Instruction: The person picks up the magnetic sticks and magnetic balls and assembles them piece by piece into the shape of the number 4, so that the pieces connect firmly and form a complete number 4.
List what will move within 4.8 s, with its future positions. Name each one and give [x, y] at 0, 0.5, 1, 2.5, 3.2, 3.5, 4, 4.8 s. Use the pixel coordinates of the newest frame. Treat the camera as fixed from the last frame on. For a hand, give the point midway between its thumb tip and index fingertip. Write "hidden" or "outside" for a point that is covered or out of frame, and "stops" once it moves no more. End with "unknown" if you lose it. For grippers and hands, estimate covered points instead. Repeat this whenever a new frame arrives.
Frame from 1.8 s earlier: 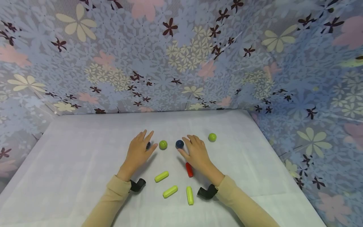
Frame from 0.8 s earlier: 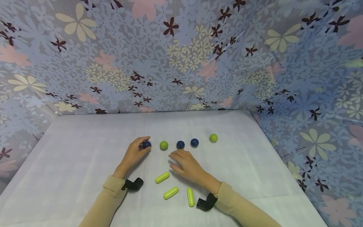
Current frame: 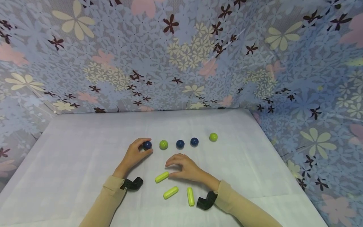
blue magnetic ball: [147, 145] [148, 145] [149, 147] [158, 157] stops
lime green magnetic stick: [162, 177] [162, 177] [162, 174] [170, 158] stops
left hand: [157, 145] [156, 144] [157, 145] [165, 157] stops
right hand: [171, 170] [171, 175] [172, 173] [180, 159] [180, 156] [184, 151] [186, 145] [182, 142]

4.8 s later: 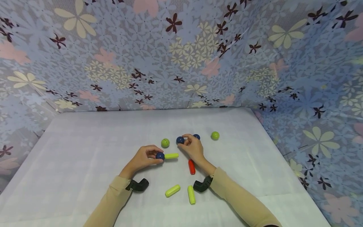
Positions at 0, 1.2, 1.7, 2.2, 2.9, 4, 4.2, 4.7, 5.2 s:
blue magnetic ball: [160, 156] [160, 156] [160, 156] [159, 154] [159, 153] [161, 150] stops
blue magnetic ball: [180, 141] [182, 149] [183, 151] [182, 154] [182, 157] [177, 165] [175, 166] [170, 169] [168, 169]
left hand: [167, 156] [168, 156] [168, 156] [167, 155] [167, 153] [166, 149] [167, 149] stops
right hand: [184, 141] [187, 149] [188, 151] [187, 154] [185, 156] [182, 165] [182, 166] [186, 162] [194, 163]

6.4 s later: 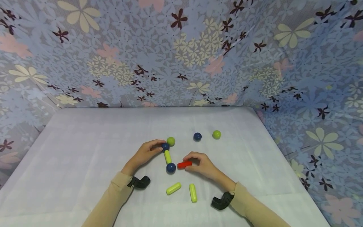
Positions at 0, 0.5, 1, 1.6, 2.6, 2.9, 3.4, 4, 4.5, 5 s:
blue magnetic ball: [197, 136] [197, 136] [197, 136] [197, 136] [197, 137] [196, 141] [193, 155] [192, 164] stops
right hand: [188, 164] [183, 167] [183, 168] [186, 162] [199, 137] [198, 140] [194, 154] [192, 165] [188, 166] [188, 166]

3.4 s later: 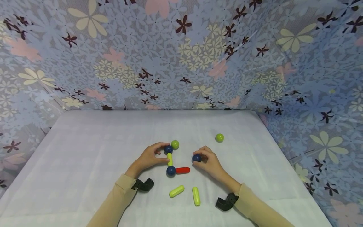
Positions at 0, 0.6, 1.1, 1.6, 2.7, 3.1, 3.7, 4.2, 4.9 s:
blue magnetic ball: [196, 158] [195, 167] stops
lime green magnetic stick: [196, 196] [196, 196] [196, 196] [196, 196] [196, 196] [196, 196] [197, 195] [203, 185] [205, 166]
right hand: [197, 157] [195, 168] [191, 169] [190, 169] [200, 178] [197, 191] [197, 195] [203, 185] [206, 169]

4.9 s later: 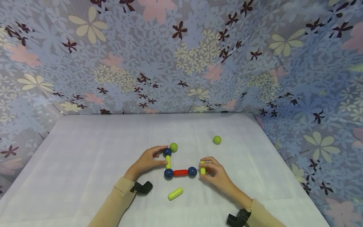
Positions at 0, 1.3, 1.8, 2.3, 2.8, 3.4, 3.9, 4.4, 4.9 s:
lime green magnetic stick: [202, 168] [191, 160] stops
right hand: [204, 171] [195, 158] [193, 158] [194, 157] [196, 155] [207, 146] [217, 137] stops

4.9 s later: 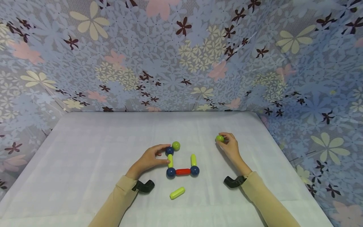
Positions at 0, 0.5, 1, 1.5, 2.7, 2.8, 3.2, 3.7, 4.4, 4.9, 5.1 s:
lime green magnetic ball: [220, 139] [217, 141] [212, 142] [203, 146] [194, 150] [194, 150] [195, 148] [193, 149] stops
right hand: [222, 138] [220, 139] [214, 141] [205, 145] [196, 149] [197, 149] [197, 148] [196, 148] [199, 147] [202, 156] [203, 161]

